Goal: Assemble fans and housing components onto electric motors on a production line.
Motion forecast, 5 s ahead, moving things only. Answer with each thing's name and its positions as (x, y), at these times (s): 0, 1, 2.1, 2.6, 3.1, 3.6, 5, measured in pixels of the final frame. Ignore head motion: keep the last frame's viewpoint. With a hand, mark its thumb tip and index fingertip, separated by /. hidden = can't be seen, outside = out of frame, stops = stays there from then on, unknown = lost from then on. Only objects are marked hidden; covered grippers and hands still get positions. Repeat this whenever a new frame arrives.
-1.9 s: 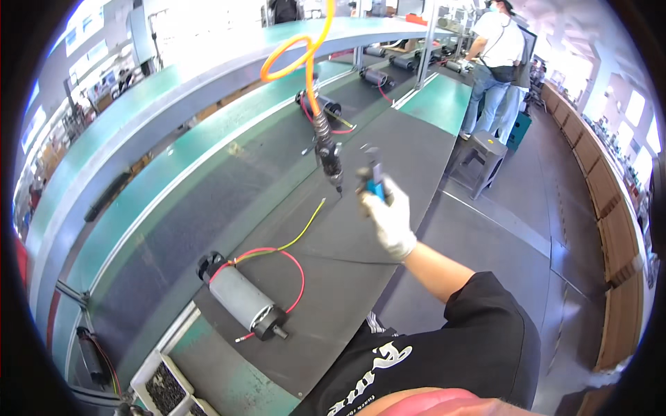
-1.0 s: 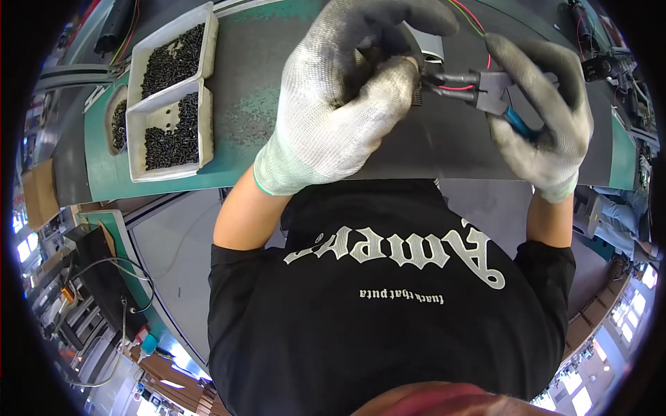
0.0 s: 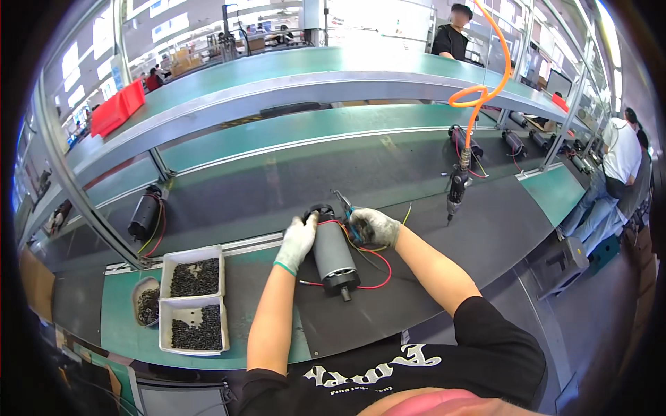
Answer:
blue-handled circlip pliers: (349, 213) (423, 250) hidden (405, 236) stops
grey electric motor with black fan: (333, 253) (344, 261) (301, 237) (248, 193) (248, 193) (248, 193) hidden
grey electric motor with black fan: (146, 214) (146, 214) (146, 214) (146, 214) (174, 196) (162, 207) (267, 288)
left hand: (316, 212)/(301, 221) (392, 302)/(373, 250) (273, 358)/(262, 351) (131, 341)/(116, 342) (142, 338)/(127, 341) (138, 337)/(126, 341) (181, 282)/(172, 268)
right hand: (351, 216)/(346, 216) (385, 248)/(355, 224) (346, 208)/(344, 214) (295, 144)/(297, 135) (154, 231)/(163, 230) (142, 227)/(153, 227) (472, 212)/(477, 202)

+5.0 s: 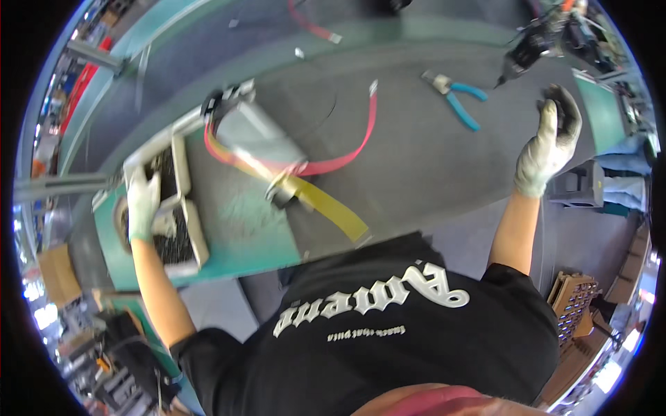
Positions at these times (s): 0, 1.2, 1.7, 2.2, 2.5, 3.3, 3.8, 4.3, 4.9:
grey electric motor with black fan: (255, 144) (255, 144) (255, 144) (320, 146) (315, 139) (317, 143) (302, 142) (244, 140) (229, 136)
pneumatic screwdriver with orange hose: (531, 49) hidden hidden (330, 167) (302, 179) (297, 185) (347, 139) (357, 157) (394, 41)
left hand: (153, 174)/(142, 161) (289, 227)/(310, 216) (313, 220)/(325, 218) (296, 193)/(320, 187) (302, 197)/(309, 195) (305, 193)/(325, 185) (299, 194)/(319, 183) (287, 210)/(295, 205) (285, 204)/(272, 206)

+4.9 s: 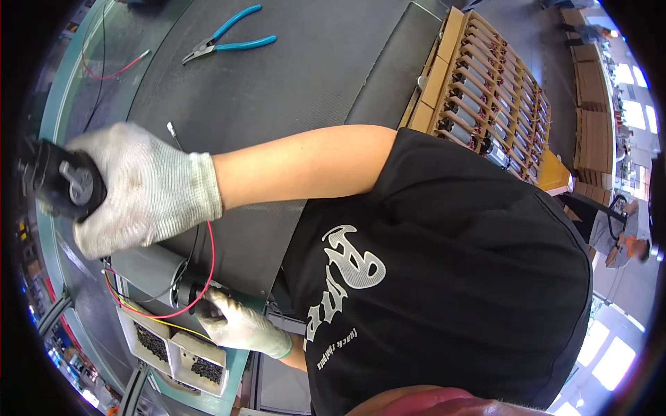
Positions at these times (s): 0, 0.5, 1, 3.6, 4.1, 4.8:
grey electric motor with black fan: (151, 270) (174, 267) (171, 269) (183, 299) (183, 299) (179, 284)
pneumatic screwdriver with orange hose: (68, 182) (161, 134) (142, 178) hidden hidden (160, 271)
left hand: (205, 287)/(209, 290) (210, 283)/(215, 289) (215, 279)/(208, 288) (215, 308)/(209, 293) (210, 308)/(210, 296) (202, 286)/(217, 270)
right hand: (88, 249)/(78, 206) (84, 128)/(87, 116) (109, 195)/(90, 187) unknown

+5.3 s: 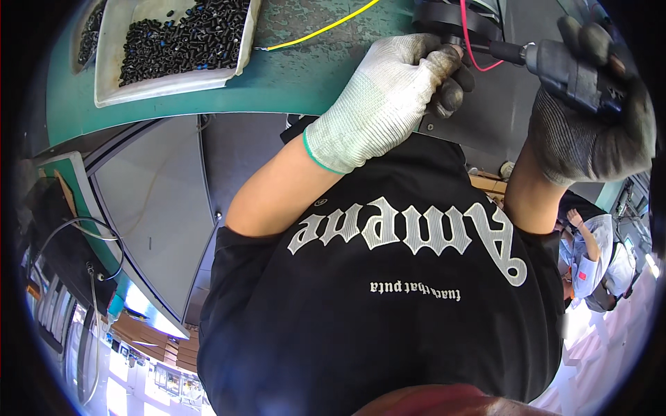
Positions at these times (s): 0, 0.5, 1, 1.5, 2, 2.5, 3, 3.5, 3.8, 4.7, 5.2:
blue-handled circlip pliers: (578, 89) (578, 89) (580, 77) (574, 75) (589, 92) hidden (615, 60) hidden hidden hidden (601, 59)
grey electric motor with black fan: (456, 15) outside outside outside outside outside outside outside hidden hidden (597, 91)
pneumatic screwdriver with orange hose: (570, 75) (627, 127) hidden hidden hidden hidden hidden hidden hidden hidden hidden
left hand: (452, 54)/(458, 76) (438, 61)/(423, 64) (445, 79)/(416, 56) unknown

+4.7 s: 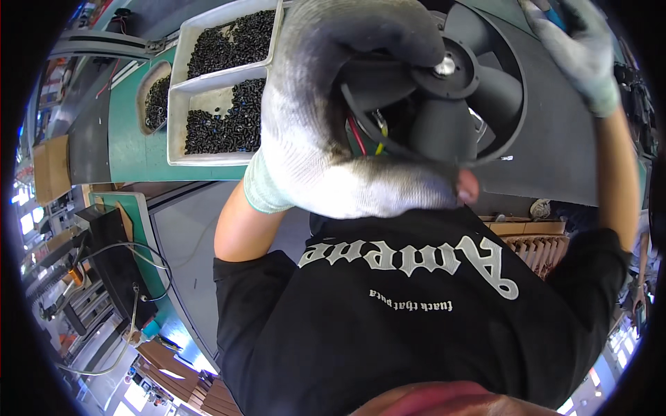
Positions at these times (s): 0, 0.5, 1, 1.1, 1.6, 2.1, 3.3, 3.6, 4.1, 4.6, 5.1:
blue-handled circlip pliers: (552, 12) (527, 57) (531, 64) stops
grey electric motor with black fan: (432, 99) (428, 105) (456, 58) (462, 45) outside outside stops
grey electric motor with black fan: hidden hidden hidden (98, 12) (98, 12) (98, 12) (111, 39) (113, 32) (123, 13) outside outside
left hand: (469, 198)/(465, 45) (430, 231)/(434, 71) (473, 97)/outside (425, 120)/(412, 52) (289, 185)/(299, 181) (127, 147)/(118, 156) (145, 134)/(132, 141) (140, 135)/(127, 143) (142, 132)/(129, 141) (140, 132)/(127, 140) (126, 140)/(119, 149)
right hand: (531, 4)/outside (503, 90)/(517, 59) (423, 103)/(435, 48) (464, 38)/(458, 19) outside outside (113, 62)/(118, 63) (118, 57)/(122, 58) (157, 10)/(167, 0) outside (448, 78)/(457, 81)

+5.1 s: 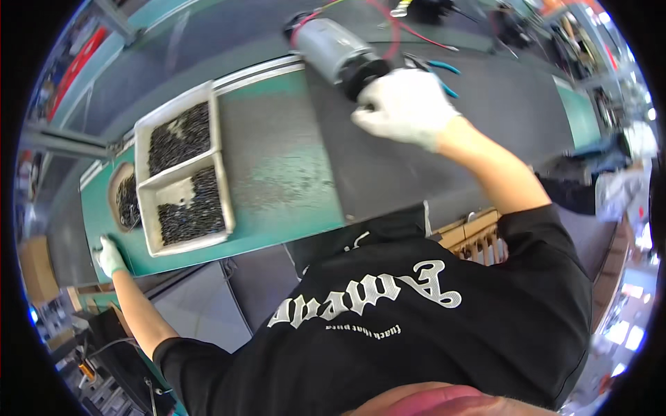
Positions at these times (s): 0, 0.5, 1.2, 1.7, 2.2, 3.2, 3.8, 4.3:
grey electric motor with black fan: (335, 52) (349, 82) (345, 92) (345, 92) (345, 92) (345, 92) (353, 124) (355, 128)
pneumatic screwdriver with orange hose: hidden hidden (513, 25) (539, 112) (472, 116) (430, 102) (418, 97) (421, 102)
left hand: (103, 233)/(98, 243) (155, 167)/(140, 155) (169, 123)/(163, 119) (241, 128)/(240, 104) (368, 164)/(378, 161) (367, 148)/(377, 154) (351, 143)/(373, 139) (354, 142)/(378, 140)
right hand: (367, 114)/(377, 113) (400, 134)/(384, 121) (503, 29)/(496, 15) (567, 94)/(556, 79) (489, 103)/(473, 82) (445, 64)/(431, 40) (441, 63)/(432, 37) (449, 68)/(449, 36)

